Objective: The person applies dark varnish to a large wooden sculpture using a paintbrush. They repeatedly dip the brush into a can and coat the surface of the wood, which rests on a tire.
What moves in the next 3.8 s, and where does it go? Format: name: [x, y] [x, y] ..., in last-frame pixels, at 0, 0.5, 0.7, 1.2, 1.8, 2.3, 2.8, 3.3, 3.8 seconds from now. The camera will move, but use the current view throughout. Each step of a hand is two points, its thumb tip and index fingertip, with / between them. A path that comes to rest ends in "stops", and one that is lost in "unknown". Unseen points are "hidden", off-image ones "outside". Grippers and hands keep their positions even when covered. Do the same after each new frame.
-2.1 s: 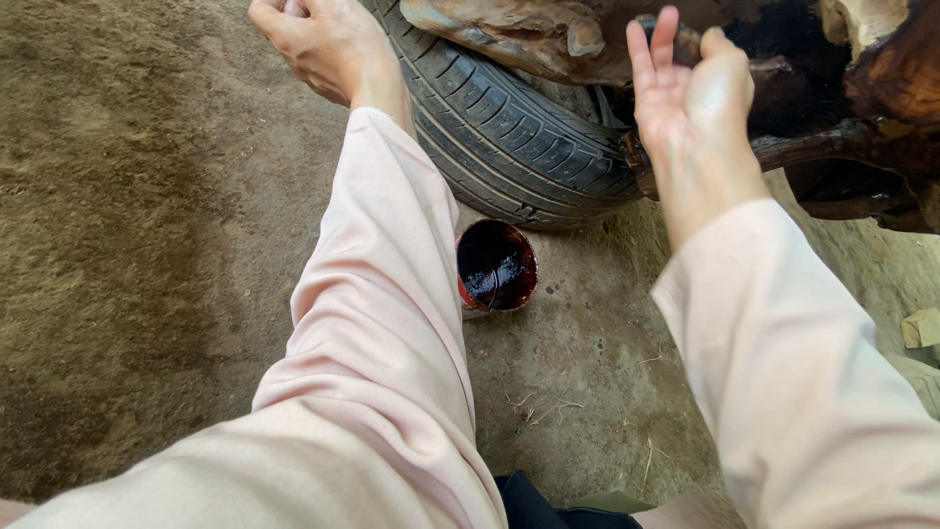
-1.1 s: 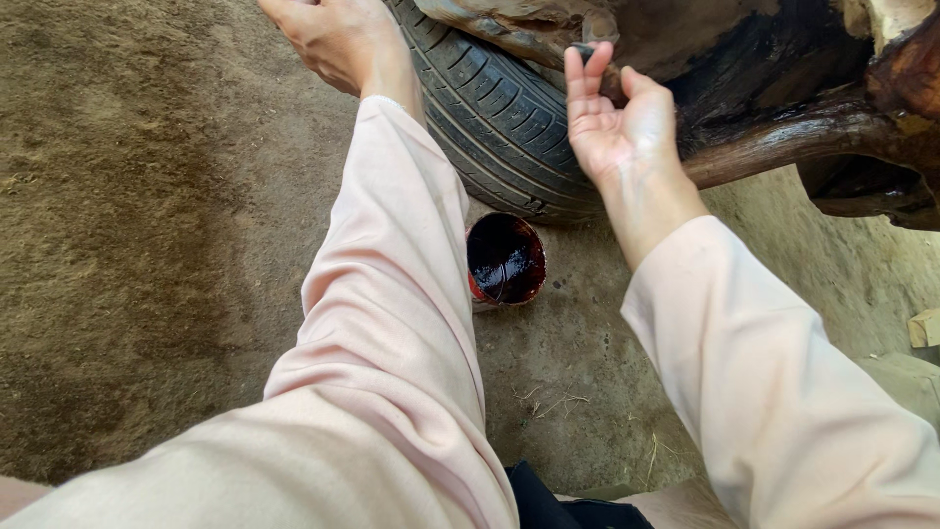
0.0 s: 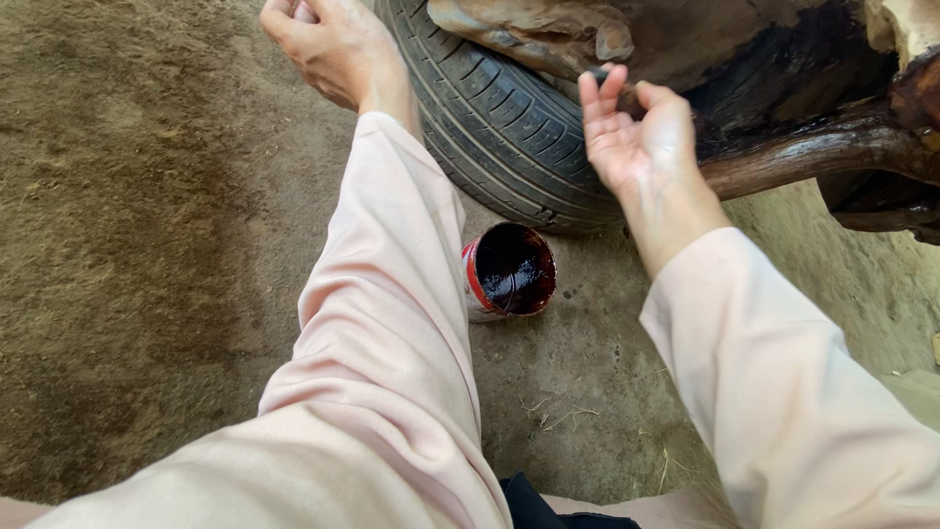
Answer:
wooden-handled paintbrush: [632, 97] [657, 86] [661, 78] [742, 29] [642, 128] [636, 130] [609, 144] [603, 185] [598, 131]
right hand: [645, 64]/[620, 63] [667, 69]/[647, 71] [665, 61]/[644, 64] outside [627, 107]/[607, 107] [617, 120]/[602, 122] [596, 122]/[573, 124] [595, 172]/[576, 186] [590, 112]/[575, 133]

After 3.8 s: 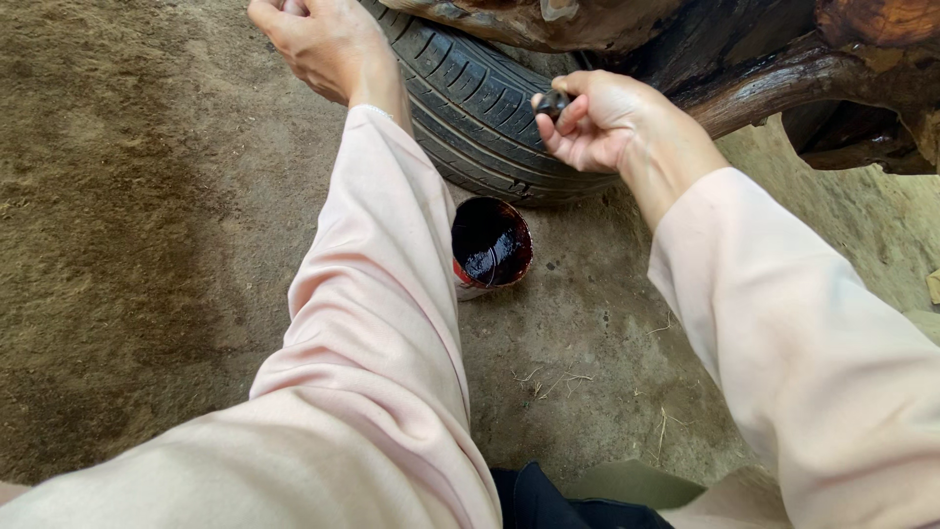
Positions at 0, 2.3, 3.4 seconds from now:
wooden-handled paintbrush: [564, 100] [539, 77] [592, 110]
right hand: [554, 81]/[542, 104] [542, 47]/[525, 69] [591, 84]/[584, 117]

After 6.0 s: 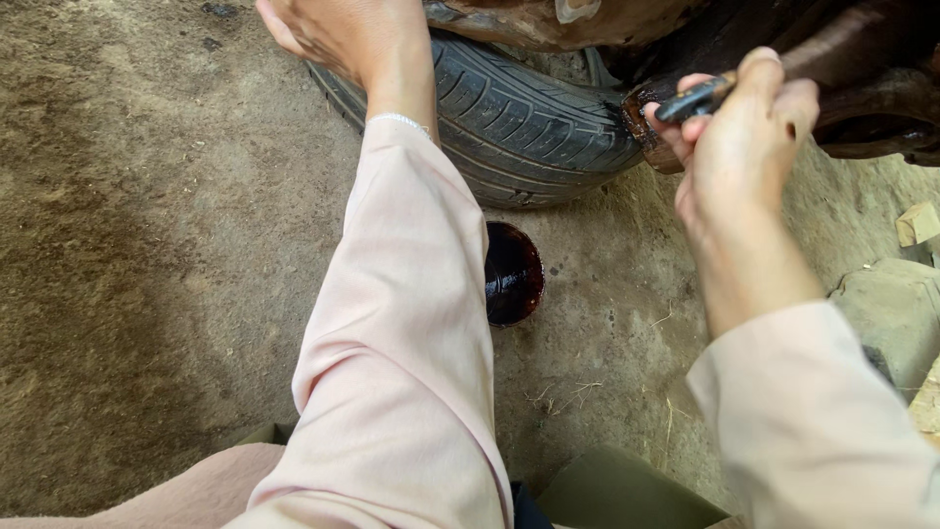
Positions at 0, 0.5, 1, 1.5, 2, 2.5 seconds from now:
wooden-handled paintbrush: [764, 71] [697, 45] [730, 66] outside [593, 197] [500, 263]
right hand: [771, 48]/[753, 68] [683, 37]/[663, 56] [693, 31]/[649, 70] outside/[643, 28] [639, 227]/[636, 248] [522, 272]/[511, 242]

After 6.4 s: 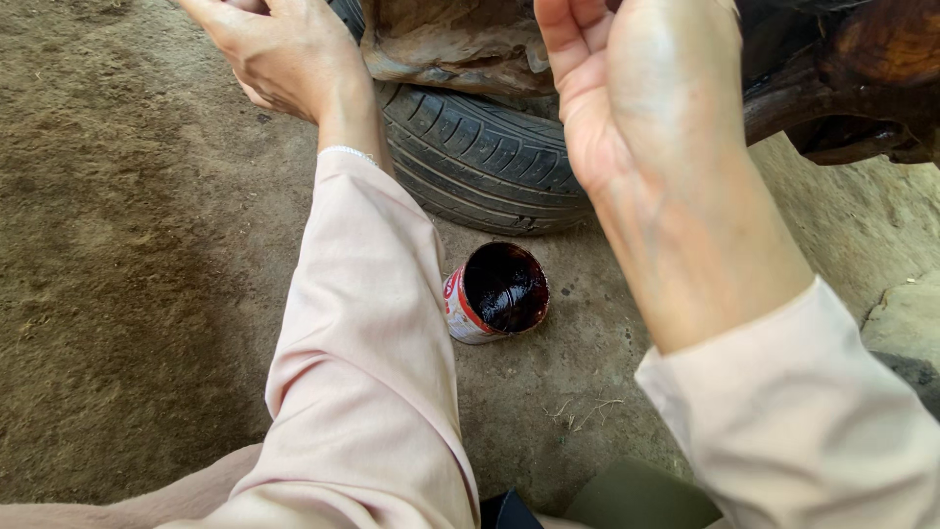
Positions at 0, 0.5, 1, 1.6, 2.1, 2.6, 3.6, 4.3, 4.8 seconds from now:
wooden-handled paintbrush: hidden hidden outside [691, 43] [584, 18] [612, 28] [657, 44] [654, 41] [682, 42]

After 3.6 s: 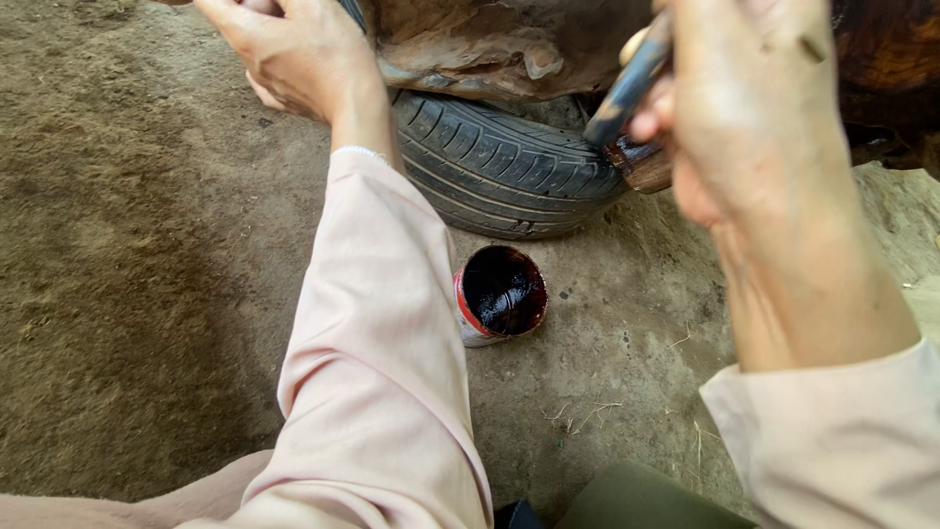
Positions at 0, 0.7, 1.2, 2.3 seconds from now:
wooden-handled paintbrush: [654, 51] [651, 48] [678, 50] [649, 55]
right hand: outside/[657, 26] [624, 50]/[610, 91] [643, 40]/[626, 84] [641, 28]/[619, 76]

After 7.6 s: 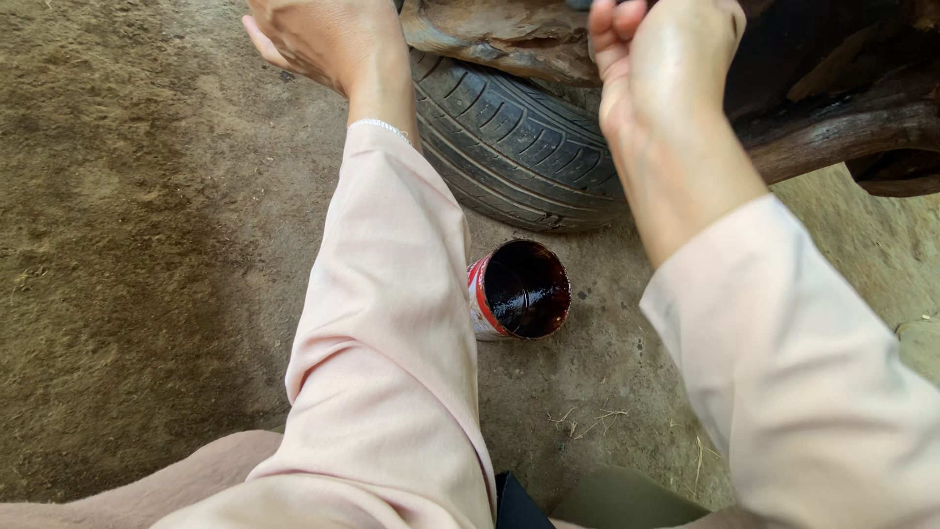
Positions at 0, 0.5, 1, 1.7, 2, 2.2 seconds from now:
wooden-handled paintbrush: [585, 3] [630, 2] [687, 22] [738, 27] [742, 21] [718, 15]
right hand: outside outside outside/[687, 10] outside/[695, 30] outside/[700, 31] outside/[689, 33]

